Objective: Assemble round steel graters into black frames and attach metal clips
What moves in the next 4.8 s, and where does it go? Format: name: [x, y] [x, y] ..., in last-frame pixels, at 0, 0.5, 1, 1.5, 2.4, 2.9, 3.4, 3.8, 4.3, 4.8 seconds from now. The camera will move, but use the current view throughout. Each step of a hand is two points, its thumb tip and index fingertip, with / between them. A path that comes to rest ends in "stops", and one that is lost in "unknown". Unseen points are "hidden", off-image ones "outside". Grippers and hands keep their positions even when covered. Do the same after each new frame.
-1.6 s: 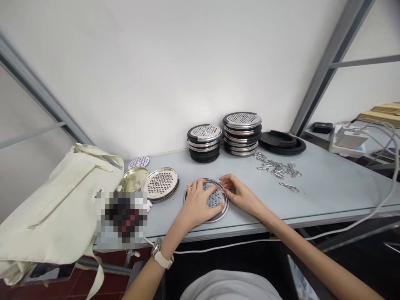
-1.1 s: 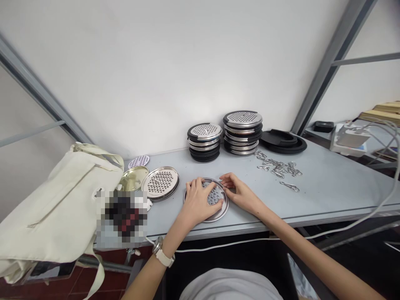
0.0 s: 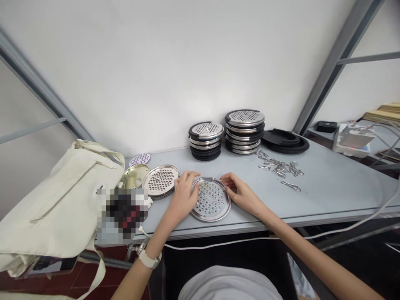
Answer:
round steel perforated grater tray: [209, 198] [209, 200] [210, 204] stops
left hand: [204, 186]/[206, 179] [188, 190]/[192, 189] [187, 191]/[192, 186] [189, 190]/[194, 186] [189, 190]/[196, 186] [191, 191]/[196, 186] [190, 192]/[195, 185] [190, 192]/[192, 184] [190, 192]/[191, 183] [190, 192]/[193, 187]
right hand: [225, 186]/[221, 182] [207, 190]/[200, 192] [196, 191]/[194, 195] [198, 188]/[196, 190] [198, 187]/[197, 190] [197, 187]/[199, 192] [197, 189]/[201, 195] [199, 188]/[200, 194] [199, 188]/[204, 196] [217, 207]/[211, 198]

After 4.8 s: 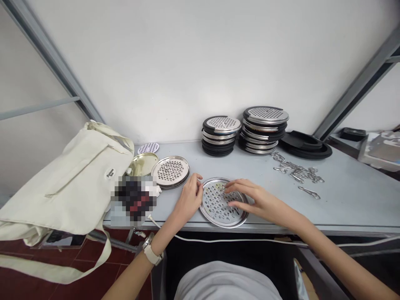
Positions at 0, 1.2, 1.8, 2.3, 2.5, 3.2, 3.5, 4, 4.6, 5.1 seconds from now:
right hand: [231, 203]/[223, 194] [232, 213]/[220, 202] [231, 218]/[217, 193] [233, 218]/[219, 188] [238, 215]/[223, 183] [234, 212]/[223, 173] [236, 215]/[222, 176] [234, 226]/[213, 186] [234, 223]/[210, 186] [237, 221]/[212, 186]

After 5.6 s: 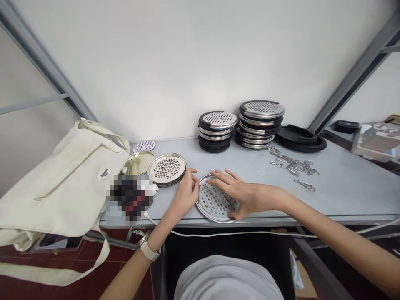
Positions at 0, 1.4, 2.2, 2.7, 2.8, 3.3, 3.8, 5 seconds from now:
right hand: [234, 217]/[207, 183] [232, 213]/[208, 183] [228, 210]/[210, 179] [232, 203]/[217, 182] [232, 204]/[216, 181] [233, 203]/[216, 181] [233, 203]/[215, 181] [225, 173]/[221, 176]

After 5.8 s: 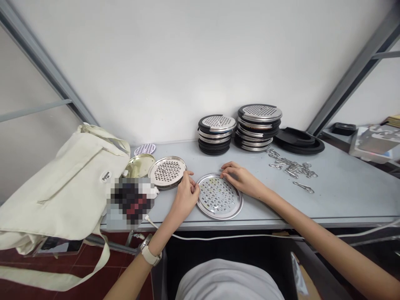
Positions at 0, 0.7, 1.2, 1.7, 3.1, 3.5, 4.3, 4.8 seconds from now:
round steel perforated grater lid: [168, 171] [168, 171] [168, 171] [168, 171] [178, 157] [209, 185] [212, 192] [215, 191]
left hand: [197, 185]/[195, 176] [196, 185]/[196, 175] [195, 185]/[199, 184] [150, 171]/[151, 168] [164, 151]/[164, 150] [217, 202]/[221, 200] [200, 200]/[193, 183] [210, 208]/[196, 184]
right hand: [224, 174]/[221, 180] [224, 175]/[221, 181] [229, 174]/[224, 173] [236, 174]/[230, 171] [236, 178]/[231, 179] [237, 173]/[233, 176] [232, 177]/[235, 184] [235, 174]/[237, 182]

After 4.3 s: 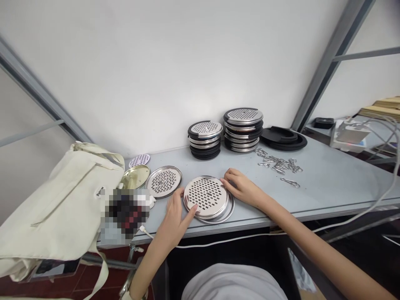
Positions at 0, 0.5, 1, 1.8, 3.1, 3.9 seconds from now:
round steel perforated grater lid: [206, 197] [208, 195] [211, 197] [212, 199] [212, 198] [216, 198]
left hand: [193, 206]/[186, 190] [203, 213]/[189, 191] [207, 219]/[192, 193] [207, 220]/[197, 198] [206, 220]/[197, 198] [204, 211]/[194, 194]

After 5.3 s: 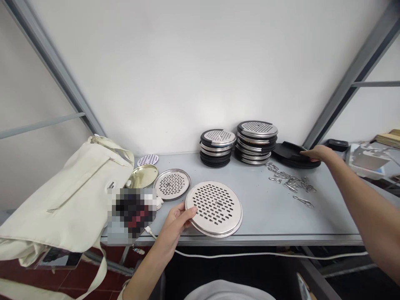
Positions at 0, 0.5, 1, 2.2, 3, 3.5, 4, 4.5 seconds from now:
round steel perforated grater tray: [214, 212] [212, 211] [204, 213] [217, 217] [218, 214] [218, 214] [219, 208] [219, 208]
round steel perforated grater lid: [214, 208] [212, 207] [204, 209] [217, 213] [218, 210] [217, 210] [218, 204] [218, 205]
round black plastic frame: [294, 152] [327, 140] [246, 190] [228, 209] [225, 210] [224, 210] [224, 205] [224, 205]
left hand: [198, 206]/[200, 201] [196, 207]/[200, 203] [185, 206]/[185, 209] [202, 222]/[190, 203] [210, 237]/[198, 204] [210, 237]/[196, 202] [214, 229]/[198, 202] [214, 228]/[198, 202]
right hand: [300, 149]/[310, 157] [344, 141]/[362, 149] [257, 185]/[258, 185] [242, 194]/[242, 203] [240, 197]/[243, 206] [239, 198]/[240, 206] [243, 195]/[236, 188] [277, 178]/[273, 177]

